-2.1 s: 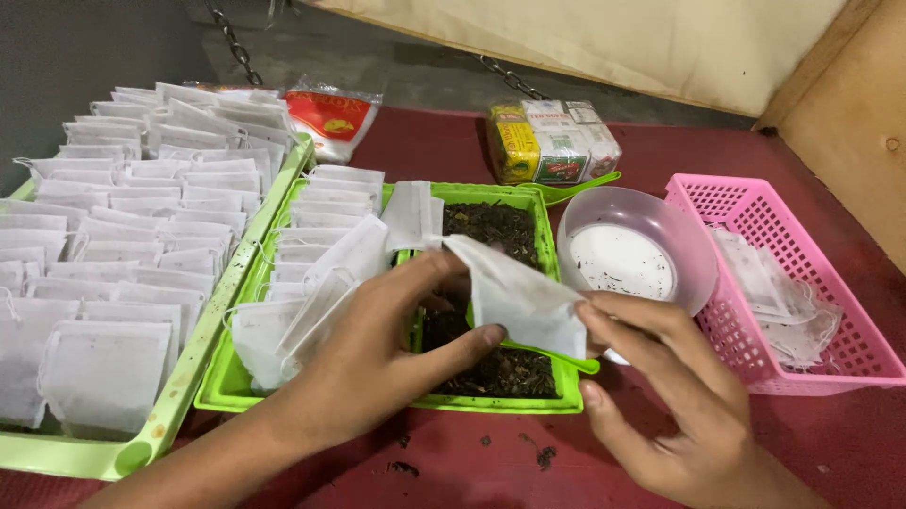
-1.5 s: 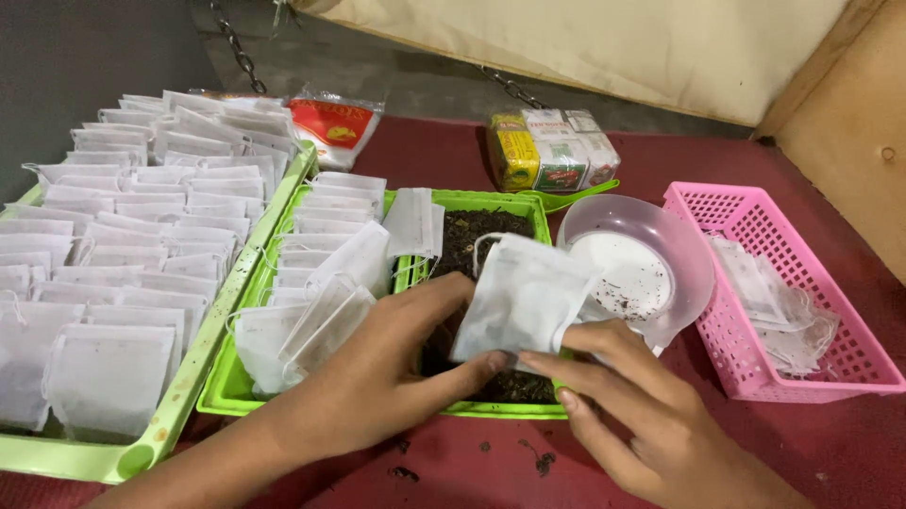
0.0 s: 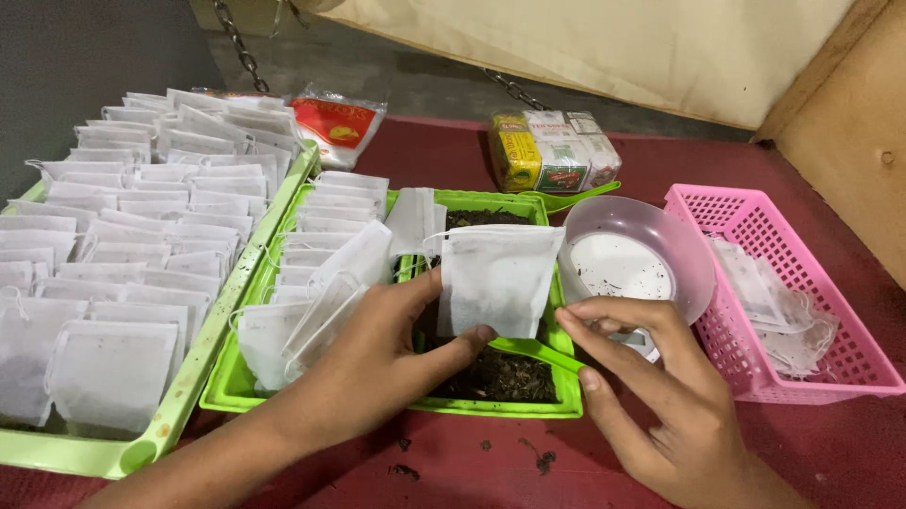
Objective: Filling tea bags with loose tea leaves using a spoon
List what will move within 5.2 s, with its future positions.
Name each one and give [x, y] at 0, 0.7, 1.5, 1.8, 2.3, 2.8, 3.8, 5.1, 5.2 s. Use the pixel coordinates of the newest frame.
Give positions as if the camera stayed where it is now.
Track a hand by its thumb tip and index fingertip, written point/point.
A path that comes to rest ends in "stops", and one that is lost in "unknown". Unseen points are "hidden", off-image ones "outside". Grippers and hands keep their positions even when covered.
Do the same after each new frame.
white filled tea bag: [495, 281] [499, 280] [479, 280] [481, 274] [489, 292] [507, 342] [441, 291] [292, 151] [312, 154]
left hand: [488, 333]/[489, 301] [496, 333]/[490, 324] [483, 314]/[482, 336] [491, 334]/[496, 293] [494, 331]/[485, 342] [497, 353]/[512, 343] [435, 290]/[403, 308] [272, 221]/[215, 110] [275, 213]/[207, 94]
right hand: [590, 366]/[569, 316] [586, 366]/[563, 318] [579, 369]/[561, 316] [583, 370]/[563, 317] [580, 374]/[557, 324] [553, 410]/[535, 355] [512, 384]/[476, 313] [329, 158]/[303, 156] [352, 160]/[320, 168]

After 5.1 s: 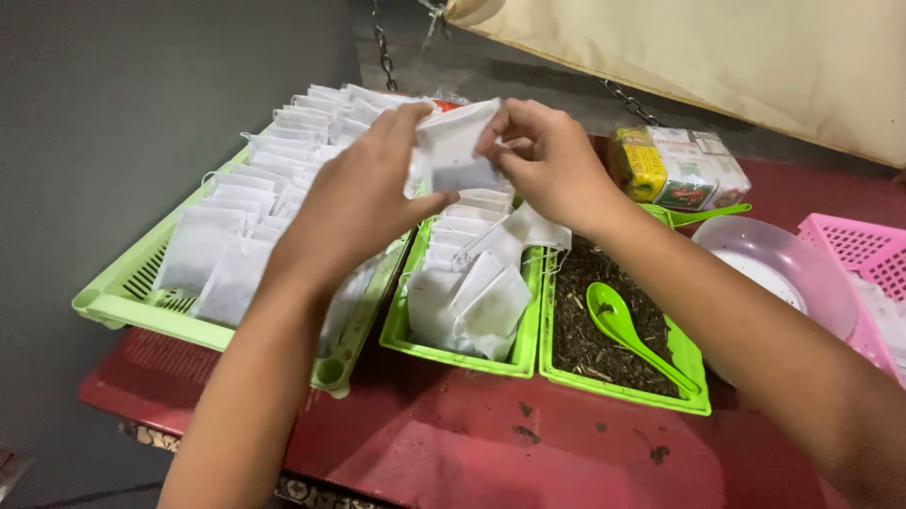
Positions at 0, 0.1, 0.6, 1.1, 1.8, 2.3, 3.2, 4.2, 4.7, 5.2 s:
white filled tea bag: [460, 148] [467, 153] [473, 178] [464, 192] [498, 198] stops
white drawstring tea bag: hidden hidden hidden hidden hidden hidden outside [683, 258] [690, 295] [705, 315]
left hand: [455, 203]/[429, 111] [458, 197]/[430, 98] [465, 236]/[460, 223] [458, 259]/[454, 239] [586, 260]/[618, 215] outside outside [686, 262]/[687, 247] [684, 278]/[703, 264] [683, 293]/[733, 265]
right hand: [497, 157]/[483, 153] [511, 160]/[486, 164] [495, 191]/[490, 185] [489, 206]/[477, 210] [838, 269]/[836, 257] outside outside [818, 325]/[820, 298] [746, 374]/[746, 316] [751, 382]/[728, 328]

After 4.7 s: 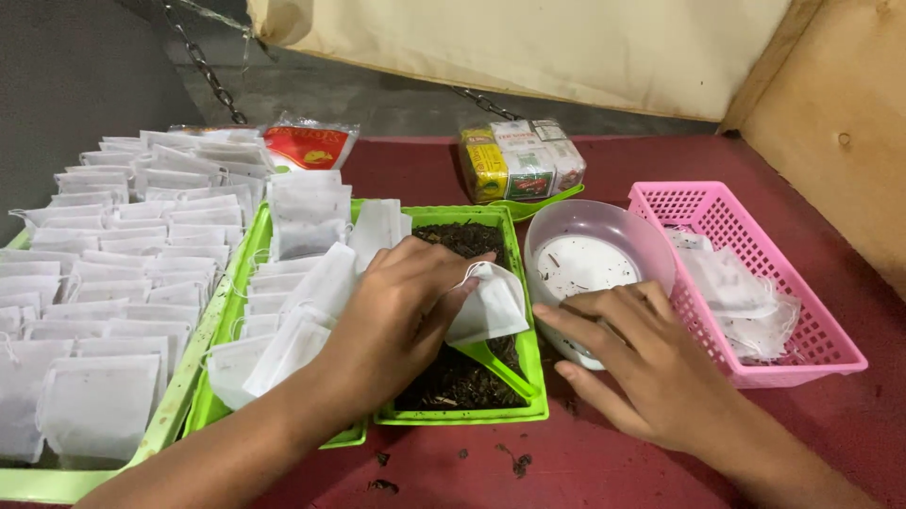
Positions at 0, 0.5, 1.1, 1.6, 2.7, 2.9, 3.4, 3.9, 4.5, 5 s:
white drawstring tea bag: [484, 304] [485, 328] [497, 328] [499, 328] [483, 302] [470, 308] [462, 327] [471, 327] [502, 391] [504, 371]
green plastic spoon: [488, 359] [488, 359] [488, 359] [488, 359] [488, 359] [488, 359] [512, 348] [510, 340] hidden hidden
left hand: [472, 288]/[494, 268] [464, 308]/[498, 271] [523, 398]/[516, 261] [475, 369]/[507, 263] [459, 333]/[482, 247] [448, 331]/[474, 257] [506, 368]/[469, 282] [464, 331]/[481, 307] [518, 424]/[545, 315] [521, 425]/[527, 287]
right hand: [559, 367]/[543, 312] [555, 379]/[524, 330] [560, 372]/[521, 325] [550, 370]/[533, 347] [535, 392]/[525, 356] [520, 406]/[504, 378] [536, 382]/[534, 370] [541, 370]/[533, 350] [544, 396]/[526, 382] [546, 377]/[528, 363]

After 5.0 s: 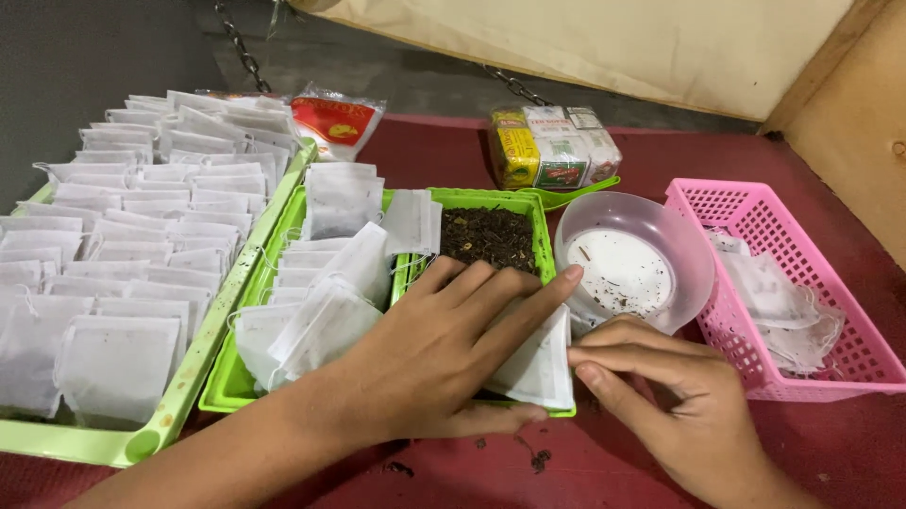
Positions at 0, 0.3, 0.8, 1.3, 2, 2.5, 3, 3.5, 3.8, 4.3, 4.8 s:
white drawstring tea bag: [538, 362] [538, 343] [536, 367] [543, 345] [519, 325] [483, 271] [457, 250] [463, 258] stops
green plastic spoon: hidden hidden hidden [561, 362] [561, 362] [520, 315] [519, 223] [520, 267] [517, 278] [519, 251] [503, 296]
left hand: [554, 419]/[573, 275] [523, 374]/[566, 268] [538, 405]/[576, 281] [564, 396]/[578, 281] [518, 355]/[549, 264] [485, 300]/[489, 209] [463, 280]/[458, 199] [470, 295]/[459, 205] [470, 301]/[466, 211] [470, 298]/[463, 213] [469, 297]/[460, 205]
right hand: [581, 372]/[562, 356] [573, 367]/[562, 349] [578, 368]/[571, 356] [579, 381]/[567, 336] [569, 367]/[580, 307] [581, 360]/[578, 330] [575, 277]/[560, 244] [582, 289]/[566, 276] [566, 304]/[547, 285] [587, 330]/[569, 285] [560, 347]/[544, 318]

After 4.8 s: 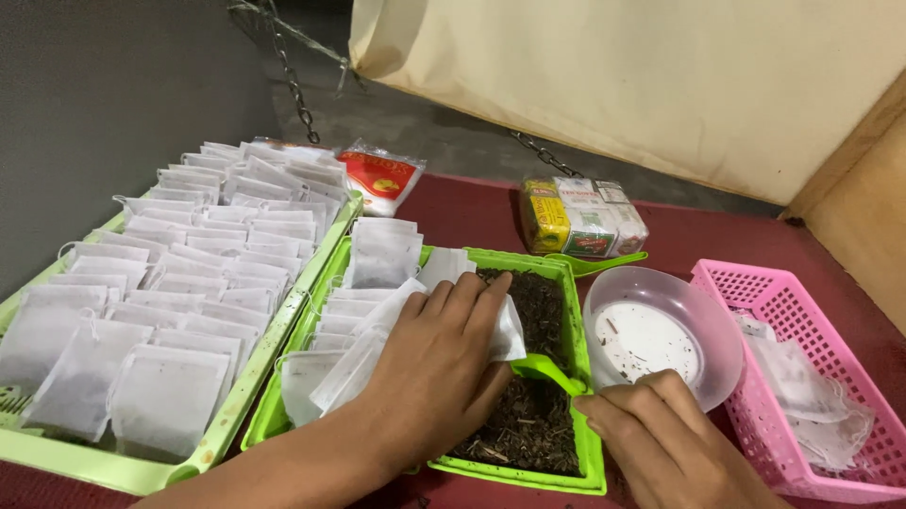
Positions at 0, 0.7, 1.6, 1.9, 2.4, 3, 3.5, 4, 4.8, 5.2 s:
white drawstring tea bag: [505, 331] [507, 334] [508, 336] [504, 330] [509, 346] [520, 379] [537, 388] [505, 328] stops
green plastic spoon: [546, 370] [535, 393] [549, 421] [548, 411] [600, 357] [582, 372] [569, 397] [622, 327] [565, 428] [548, 379]
left hand: [509, 365]/[507, 277] [509, 367]/[512, 280] [505, 368]/[512, 283] [503, 364]/[507, 274] [514, 376]/[515, 286] [526, 419]/[541, 320] [533, 423]/[567, 337] [508, 348]/[525, 330] [504, 359]/[522, 306] [504, 363]/[522, 296]
right hand: [599, 427]/[584, 396] [574, 444]/[556, 418] [589, 418]/[566, 404] [589, 416]/[571, 391] [678, 347]/[659, 349] [616, 390]/[609, 347] [617, 428]/[610, 416] [699, 367]/[717, 400] [611, 444]/[635, 467] [601, 434]/[573, 404]

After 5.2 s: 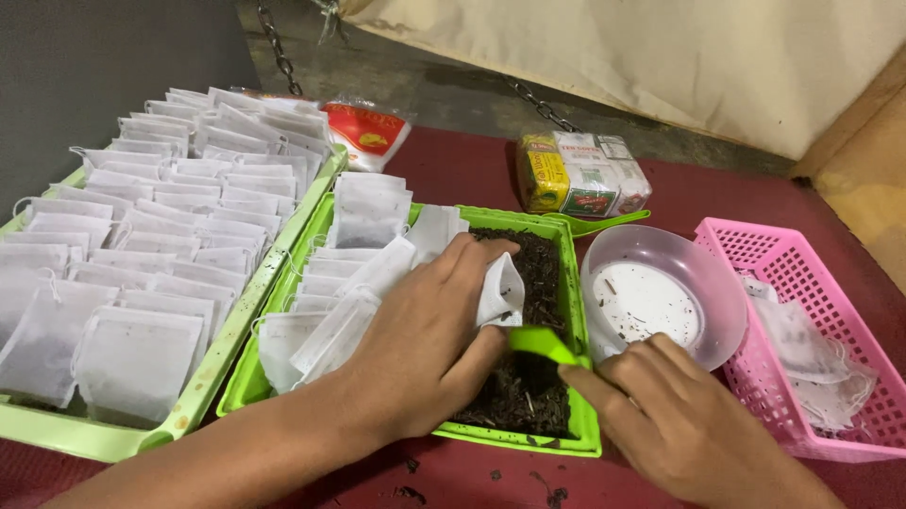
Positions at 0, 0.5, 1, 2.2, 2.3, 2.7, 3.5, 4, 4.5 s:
white drawstring tea bag: [498, 294] [505, 309] [508, 316] [525, 274] [533, 283] [508, 295] [531, 283] [566, 320] [561, 332]
green plastic spoon: [542, 344] [558, 307] [567, 348] [616, 324] [624, 326] [655, 321] [567, 362] [585, 380] [585, 380]
left hand: [495, 327]/[516, 255] [507, 341]/[519, 262] [515, 351]/[515, 268] [494, 310]/[506, 271] [490, 310]/[511, 281] [491, 309]/[499, 288] [535, 327]/[525, 251] [561, 389]/[565, 326] [559, 389]/[577, 320]
right hand: [597, 399]/[568, 370] [581, 364]/[576, 331] [599, 372]/[568, 349] [693, 294]/[645, 309] [711, 290]/[656, 311] [798, 279]/[717, 305] [604, 346]/[618, 313] [580, 400]/[573, 376] [598, 383]/[630, 349]

